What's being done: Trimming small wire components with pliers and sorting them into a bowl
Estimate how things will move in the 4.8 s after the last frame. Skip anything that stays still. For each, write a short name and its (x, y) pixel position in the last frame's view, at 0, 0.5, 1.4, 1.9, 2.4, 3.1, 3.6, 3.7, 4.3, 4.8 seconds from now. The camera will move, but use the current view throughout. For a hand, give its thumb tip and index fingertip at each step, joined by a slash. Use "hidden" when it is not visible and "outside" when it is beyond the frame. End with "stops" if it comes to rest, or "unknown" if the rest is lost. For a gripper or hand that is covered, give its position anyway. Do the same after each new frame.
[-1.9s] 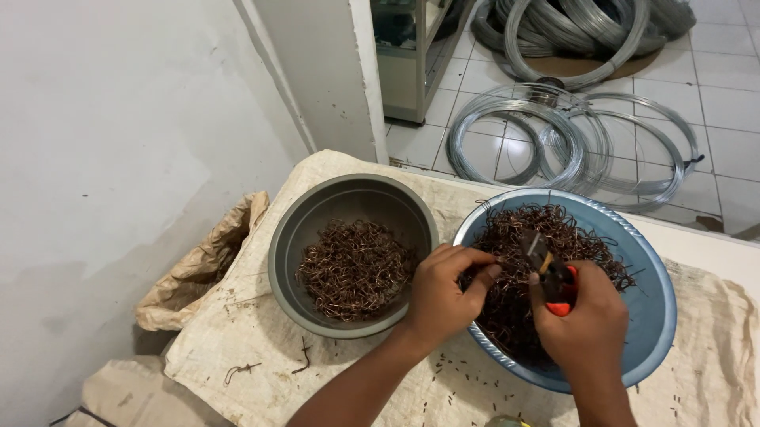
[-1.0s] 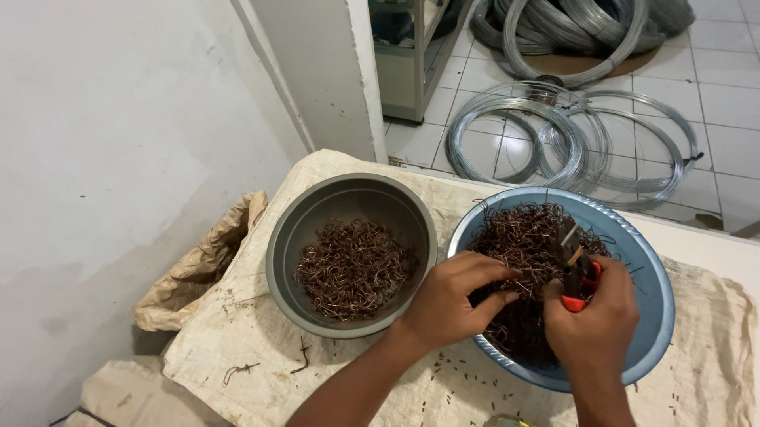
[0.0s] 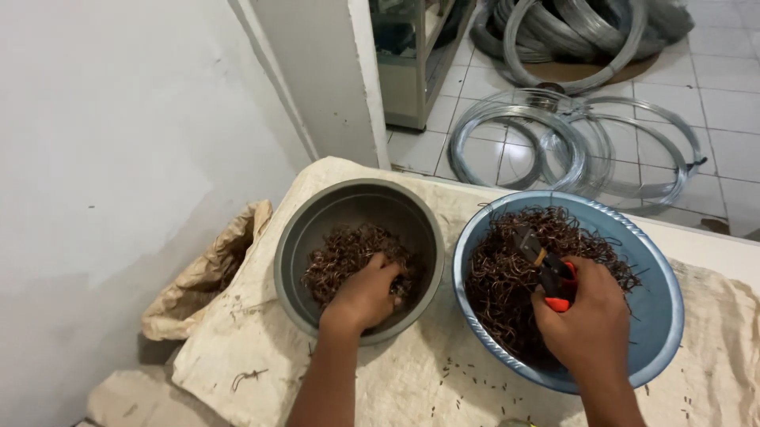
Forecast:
red and black cutting pliers: (549, 267) (543, 271) (540, 271) (541, 272) (542, 273) (570, 271) (660, 257) (679, 257) (650, 272) (637, 282)
small twisted copper wire piece: hidden hidden (418, 268) (463, 252) (467, 248) (478, 241) (480, 243) stops
left hand: (392, 303)/(398, 274) (376, 282)/(379, 279) (409, 280)/(404, 270) (454, 264)/(451, 249) (472, 258)/(459, 249) (482, 263)/(480, 237) (483, 260)/(484, 243) stops
right hand: (544, 295)/(566, 266) (539, 299)/(562, 268) (536, 299)/(560, 269) (538, 301)/(559, 270) (538, 303)/(561, 272) (546, 300)/(579, 261) (656, 265)/(622, 232) (674, 271)/(646, 227) (597, 316)/(589, 270) (564, 335)/(568, 293)

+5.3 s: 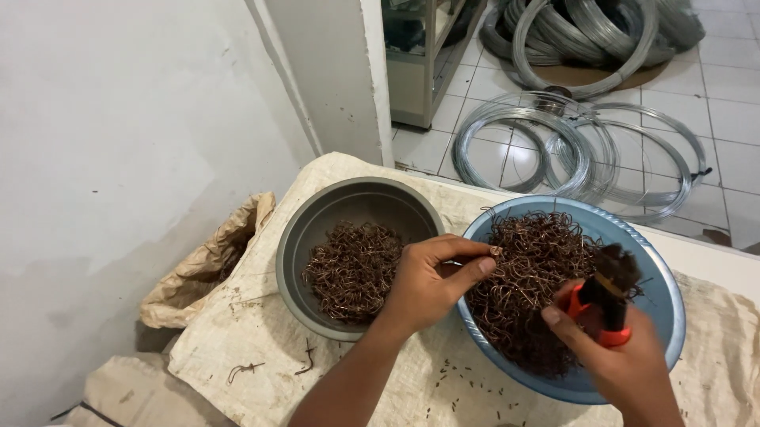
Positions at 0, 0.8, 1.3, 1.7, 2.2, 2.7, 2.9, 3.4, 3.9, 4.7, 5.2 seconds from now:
red and black cutting pliers: (604, 299) (567, 292) (561, 290) (554, 290) (554, 291) (556, 292) (556, 292) (555, 292) (550, 294) (551, 292) (572, 280)
small twisted copper wire piece: (495, 251) (498, 256) (495, 255) (498, 260) (505, 266) stops
left hand: (491, 268)/(491, 254) (497, 272)/(494, 261) (496, 267)/(492, 258) (500, 270)/(493, 271) (505, 278)/(503, 276) (504, 279)/(507, 281) (507, 278)/(507, 282) (507, 280)/(509, 283) (504, 278)/(507, 279) (501, 277)/(505, 275) (504, 276)/(505, 271)
right hand: (550, 319)/(556, 309) (548, 301)/(584, 279) (544, 299)/(577, 278) (545, 306)/(575, 277) (547, 310)/(572, 277) (554, 307)/(574, 285) (552, 305)/(575, 288) (549, 312)/(566, 295) (545, 314)/(550, 310) (546, 312)/(560, 310) (550, 286)/(571, 288)

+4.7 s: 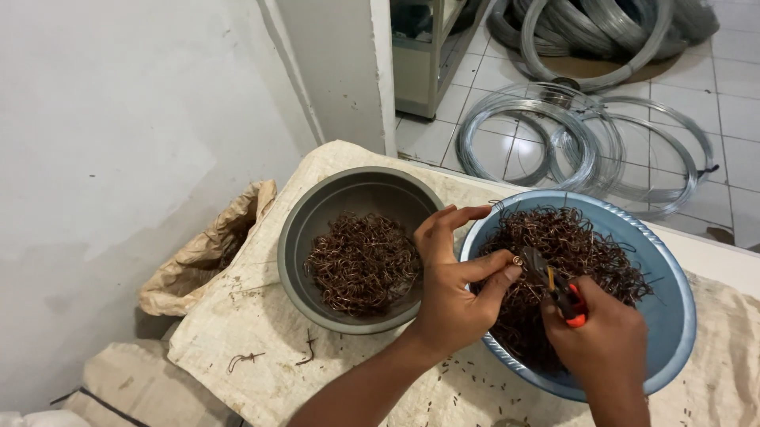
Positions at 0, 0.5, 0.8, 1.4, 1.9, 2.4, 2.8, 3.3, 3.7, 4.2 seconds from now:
red and black cutting pliers: (559, 288) (581, 276) (581, 276) (579, 277) (557, 281) (558, 284) (560, 287) (559, 290) (557, 294) (574, 286)
left hand: (512, 272)/(516, 270) (515, 271)/(516, 266) (517, 275)/(519, 270) (522, 267)/(515, 266) (513, 264)/(508, 255) (518, 271)/(512, 264) (522, 276)/(518, 268) (523, 283)/(511, 276) (518, 283)/(514, 279) (525, 277)/(518, 270)
right hand: (553, 308)/(568, 306) (559, 282)/(580, 284) (563, 285)/(580, 283) (559, 288)/(579, 279) (552, 300)/(576, 273) (553, 296)/(576, 272) (551, 301)/(569, 271) (547, 307)/(559, 272) (551, 313)/(558, 280) (552, 283)/(568, 294)

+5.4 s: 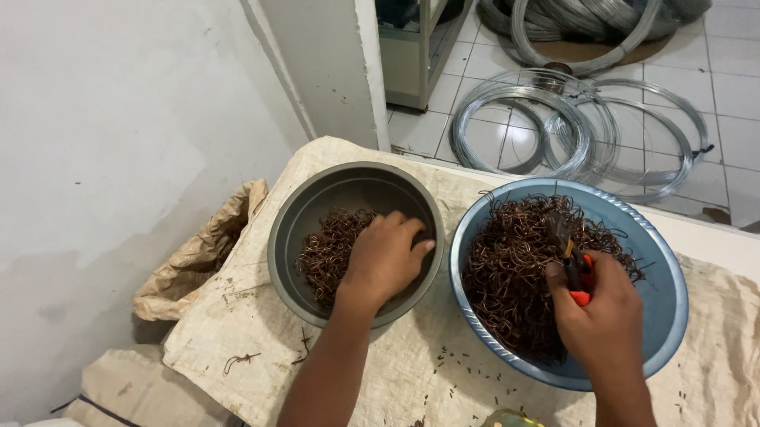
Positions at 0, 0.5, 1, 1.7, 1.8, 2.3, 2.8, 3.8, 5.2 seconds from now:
red and black cutting pliers: (572, 261) (566, 259) (570, 261) (573, 263) (570, 263) (570, 262) (570, 262) (564, 268) (552, 273)
small twisted copper wire piece: hidden hidden hidden hidden (422, 243) (420, 235) (433, 204) (507, 249) (509, 247)
left hand: (426, 245)/(418, 233) (399, 280)/(406, 276) (405, 272)/(399, 276) (413, 264)/(406, 251) (416, 255)/(411, 249) (412, 247)/(411, 234) (436, 225)/(435, 214) (500, 264)/(498, 249) (506, 263)/(503, 246)
right hand: (551, 269)/(577, 267) (548, 273)/(572, 265) (552, 275)/(577, 264) (554, 276)/(579, 265) (550, 275)/(576, 266) (550, 277)/(574, 265) (548, 277)/(572, 266) (542, 281)/(562, 256) (531, 284)/(552, 260)

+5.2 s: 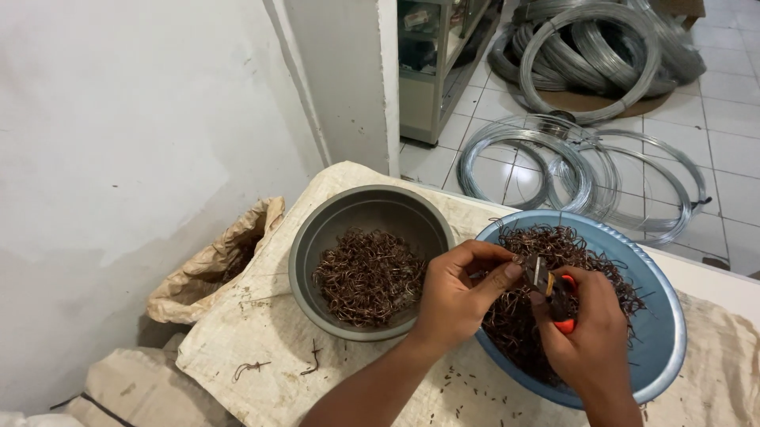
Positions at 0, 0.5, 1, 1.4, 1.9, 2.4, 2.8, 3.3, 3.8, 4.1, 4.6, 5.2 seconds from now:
left hand: (517, 275)/(515, 260) (523, 289)/(520, 272) (514, 285)/(520, 279) (514, 287)/(520, 279) (518, 282)/(523, 279) (516, 282)/(523, 281) (512, 281)/(520, 280) (510, 281)/(520, 277) stops
right hand: (538, 301)/(558, 280) (547, 304)/(570, 278) (554, 310)/(576, 282) (556, 307)/(579, 284) (551, 311)/(574, 283) stops

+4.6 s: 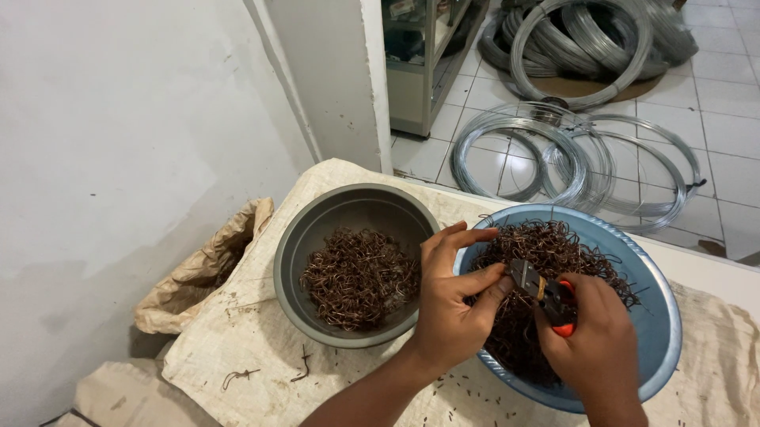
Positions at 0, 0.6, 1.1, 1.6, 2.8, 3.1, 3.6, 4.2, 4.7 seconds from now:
right hand: (543, 309)/(565, 284) (546, 311)/(565, 285) (542, 312)/(565, 285) (544, 310)/(565, 284) (544, 309)/(564, 288) (542, 311)/(565, 284) (546, 318)/(560, 291) (539, 317)/(556, 301) (542, 323)/(554, 311)

